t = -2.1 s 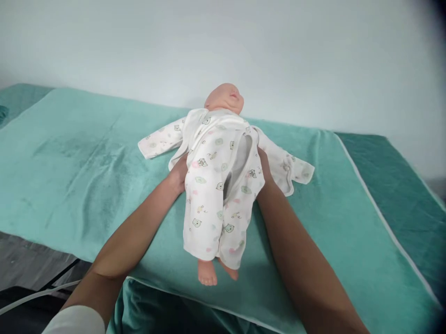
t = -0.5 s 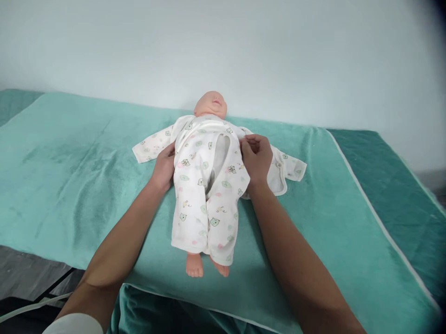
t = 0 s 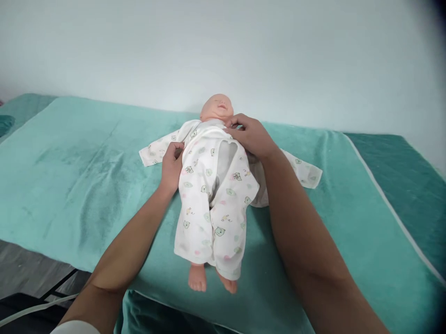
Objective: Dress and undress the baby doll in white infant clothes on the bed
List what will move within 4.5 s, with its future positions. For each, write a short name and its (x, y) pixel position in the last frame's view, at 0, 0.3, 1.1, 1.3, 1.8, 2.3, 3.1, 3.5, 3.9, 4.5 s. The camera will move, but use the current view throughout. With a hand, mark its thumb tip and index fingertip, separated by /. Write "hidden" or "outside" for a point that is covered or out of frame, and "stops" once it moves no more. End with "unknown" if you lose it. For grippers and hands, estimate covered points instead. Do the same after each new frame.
white printed baby pants: (215, 197) (214, 197) (210, 200) (207, 203) (210, 208) (203, 212) (210, 198) (212, 208) (210, 229) (214, 208)
left hand: (188, 151)/(185, 153) (190, 151)/(184, 154) (178, 158)/(178, 157) (177, 175)/(178, 175) (185, 254)/(188, 244) (175, 268)/(177, 267) (209, 279)/(219, 270) (221, 288)/(226, 286) (200, 300)/(204, 310) (200, 125)/(202, 129)
right hand: (223, 131)/(226, 130) (215, 127)/(220, 127) (217, 149)/(212, 136) (217, 193)/(215, 165) (216, 278)/(209, 264) (200, 287)/(190, 293) (230, 262)/(230, 254) (246, 292)/(237, 293) (251, 329)/outside (223, 132)/(227, 132)

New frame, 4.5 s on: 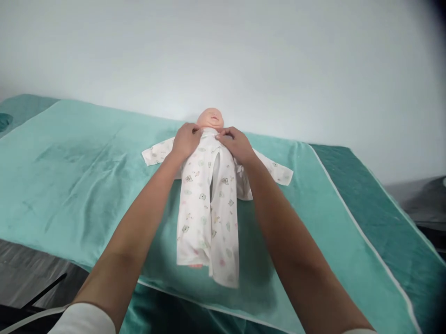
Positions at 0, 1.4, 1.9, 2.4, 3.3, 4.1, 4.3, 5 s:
white printed baby pants: (209, 202) (210, 196) (210, 196) (213, 201) (208, 218) stops
white printed baby shirt: (211, 144) (211, 144) (211, 144) (211, 144) (213, 152) (211, 155) stops
left hand: (199, 132)/(200, 134) (183, 167)/(187, 158) (195, 187)/(196, 177) (191, 179)/(192, 175) (171, 192)/(172, 192) (173, 186)/(173, 193) (167, 188)/(167, 196) (162, 182)/(161, 179)
right hand: (217, 138)/(221, 138) (224, 173)/(223, 160) (214, 186)/(211, 177) (210, 192)/(207, 187) (230, 212)/(221, 215) (221, 210)/(213, 210) (221, 213)/(219, 220) (257, 192)/(263, 195)

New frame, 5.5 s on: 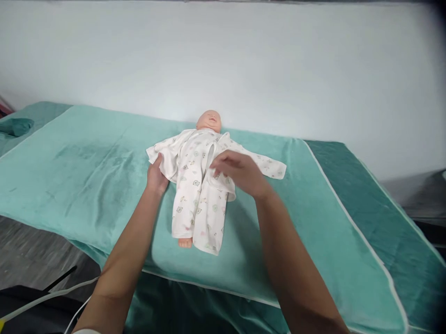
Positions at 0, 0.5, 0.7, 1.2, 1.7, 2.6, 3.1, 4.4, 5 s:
white printed baby shirt: (207, 155) (208, 160) (207, 158) (208, 162) stops
left hand: (163, 152)/(167, 149) (198, 181)/(209, 167) (200, 185)/(212, 173) (205, 137)/(213, 135) (205, 130)/(211, 128) (204, 131)/(207, 130) (204, 132)/(207, 130) (210, 128)/(211, 130) (209, 133)/(210, 129)
right hand: (216, 161)/(216, 166) (215, 137)/(221, 143) (216, 128)/(218, 134) (219, 136)/(214, 134) (230, 141)/(228, 135) (273, 161)/(283, 162) (286, 156)/(286, 151) (212, 130)/(213, 130) (208, 140)/(208, 133)

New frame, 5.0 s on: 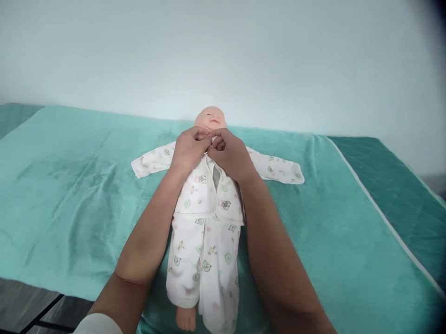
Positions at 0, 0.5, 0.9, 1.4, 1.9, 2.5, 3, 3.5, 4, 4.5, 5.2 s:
left hand: (210, 141)/(211, 136) (205, 144)/(206, 146) (209, 159)/(209, 159) (212, 149)/(213, 153) (216, 153)/(214, 153) (212, 157)/(217, 151) (215, 183)/(213, 181) (216, 177)/(211, 178) (219, 176)/(216, 177) (224, 181)/(211, 178) (217, 180)/(212, 180)
right hand: (209, 151)/(208, 141) (211, 163)/(219, 160) (218, 158)/(221, 163) (219, 153)/(219, 154) (215, 156)/(217, 153) (209, 167)/(213, 152) (221, 184)/(223, 189) (220, 173)/(223, 179) (218, 175)/(224, 183) (220, 172)/(221, 182) (210, 188)/(220, 179)

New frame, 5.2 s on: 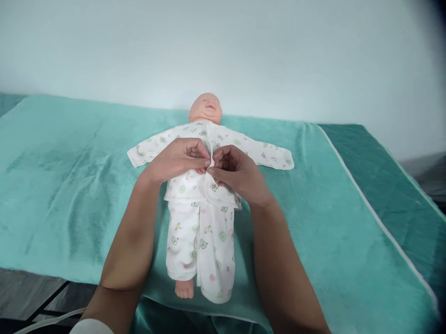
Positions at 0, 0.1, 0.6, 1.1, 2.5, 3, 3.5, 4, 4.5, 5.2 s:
left hand: (213, 162)/(208, 163) (213, 163)/(207, 163) (214, 164)/(209, 157) (206, 169)/(209, 170) (203, 146)/(212, 148) (203, 136)/(212, 123) (207, 137)/(212, 124) (163, 155)/(162, 138) (135, 165)/(133, 154) (122, 158)/(124, 144)
right hand: (206, 170)/(215, 162) (206, 171)/(215, 162) (204, 172)/(210, 160) (212, 160)/(217, 156) (224, 153)/(216, 152) (223, 146)/(218, 138) (211, 134)/(205, 129) (234, 151)/(236, 138) (279, 163)/(286, 162) (290, 171)/(290, 159)

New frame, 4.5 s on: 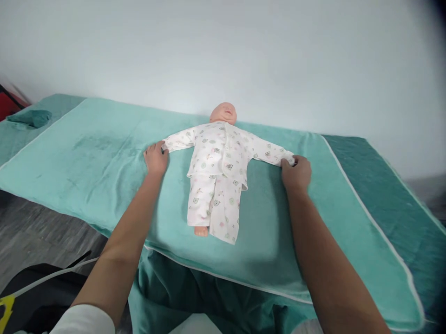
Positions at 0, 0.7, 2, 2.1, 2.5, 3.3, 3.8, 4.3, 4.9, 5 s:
left hand: (166, 150)/(164, 143) (157, 144)/(159, 134) (188, 188)/(192, 188) (188, 202)/(193, 195) (197, 226)/(203, 211) (197, 227)/(196, 224) (186, 230)/(188, 234) (185, 230)/(183, 230) (184, 190)/(183, 179) (189, 180)/(187, 170)
right hand: (284, 160)/(290, 159) (294, 167)/(294, 157) (247, 199)/(247, 194) (235, 215)/(237, 206) (210, 224)/(206, 217) (210, 236)/(207, 238) (210, 241)/(207, 231) (235, 241)/(227, 235) (243, 209)/(245, 206) (229, 207)/(237, 202)

